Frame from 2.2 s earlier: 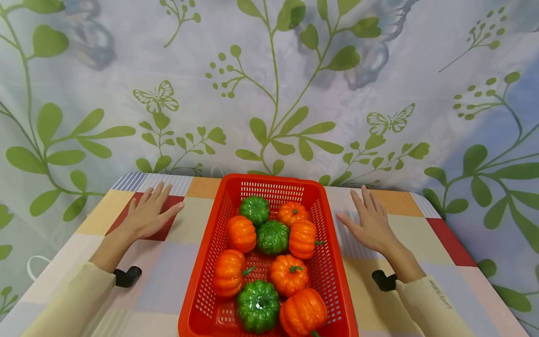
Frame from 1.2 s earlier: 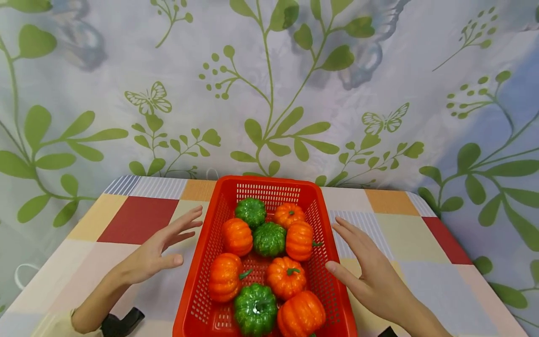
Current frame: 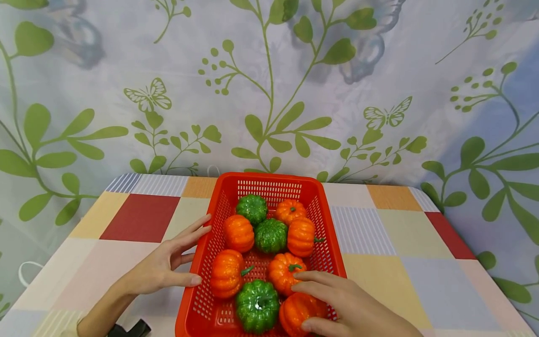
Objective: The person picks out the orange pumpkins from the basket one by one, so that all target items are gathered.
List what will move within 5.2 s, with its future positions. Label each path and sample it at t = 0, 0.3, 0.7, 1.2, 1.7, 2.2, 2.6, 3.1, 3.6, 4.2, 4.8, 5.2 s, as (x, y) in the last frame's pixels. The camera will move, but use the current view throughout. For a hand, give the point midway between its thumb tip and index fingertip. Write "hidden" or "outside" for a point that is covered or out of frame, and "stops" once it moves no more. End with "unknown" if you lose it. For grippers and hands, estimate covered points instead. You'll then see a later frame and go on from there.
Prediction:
orange pumpkin: (301, 314) (301, 314) (301, 315) (301, 315) (300, 311) (301, 295) (304, 286) (309, 273) (314, 272) (320, 267) (331, 262) (337, 262)
right hand: (300, 308) (297, 309) (295, 312) (298, 313) (301, 309) (307, 294) (313, 289) (322, 269) (328, 272) (335, 261) (343, 260) (354, 260)

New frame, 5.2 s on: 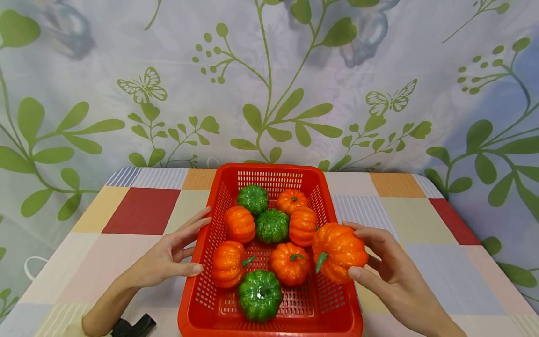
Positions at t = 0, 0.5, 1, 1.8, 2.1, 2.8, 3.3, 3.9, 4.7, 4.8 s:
orange pumpkin: (339, 253) (354, 253) (364, 251) (377, 227) (368, 228) (358, 226) stops
right hand: (357, 251) (369, 249) (382, 244) (392, 222) (380, 224) (369, 219) (371, 227) stops

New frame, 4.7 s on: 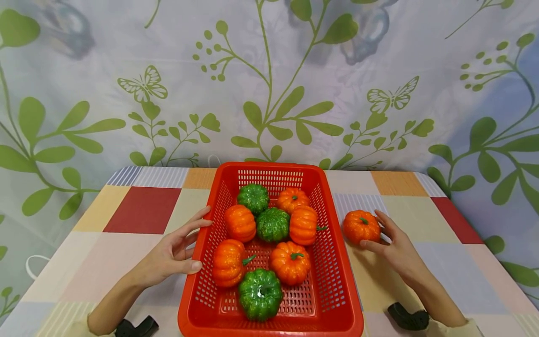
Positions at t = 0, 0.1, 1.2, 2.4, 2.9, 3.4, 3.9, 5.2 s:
right hand: (373, 224) (374, 224) (347, 227) (304, 224) (305, 224) (307, 220) (303, 222) (302, 223)

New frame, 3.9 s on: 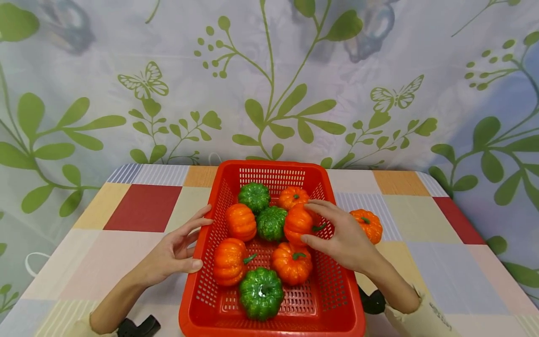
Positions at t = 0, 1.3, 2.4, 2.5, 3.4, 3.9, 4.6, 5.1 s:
orange pumpkin: (299, 226) (299, 224) (317, 219) (323, 219) (352, 225) (372, 225) (394, 227) (407, 229)
right hand: (305, 222) (304, 223) (324, 216) (328, 217) (359, 225) (380, 225) (401, 225) (413, 223)

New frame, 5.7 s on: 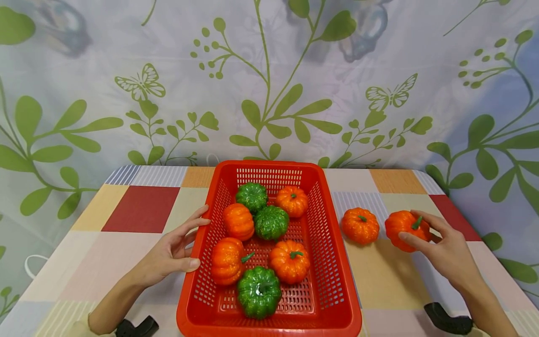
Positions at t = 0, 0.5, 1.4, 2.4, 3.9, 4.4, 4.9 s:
right hand: (411, 223) (408, 226) (402, 225) (406, 218) (312, 253) (291, 253) (284, 255)

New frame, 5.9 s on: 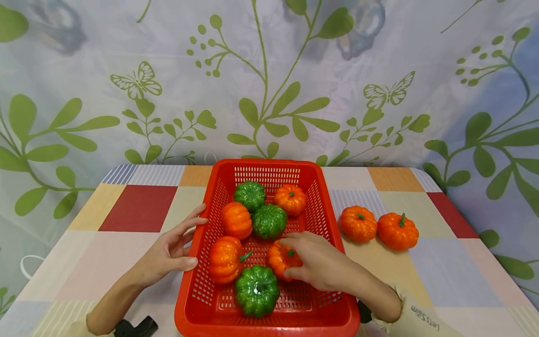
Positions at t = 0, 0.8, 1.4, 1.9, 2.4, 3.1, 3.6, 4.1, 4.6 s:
orange pumpkin: (286, 259) (287, 261) (288, 262) (288, 259) (288, 255) (298, 255) (316, 253) (332, 253) (356, 253)
right hand: (284, 259) (283, 263) (283, 264) (283, 260) (281, 258) (294, 255) (313, 250) (332, 252) (358, 251)

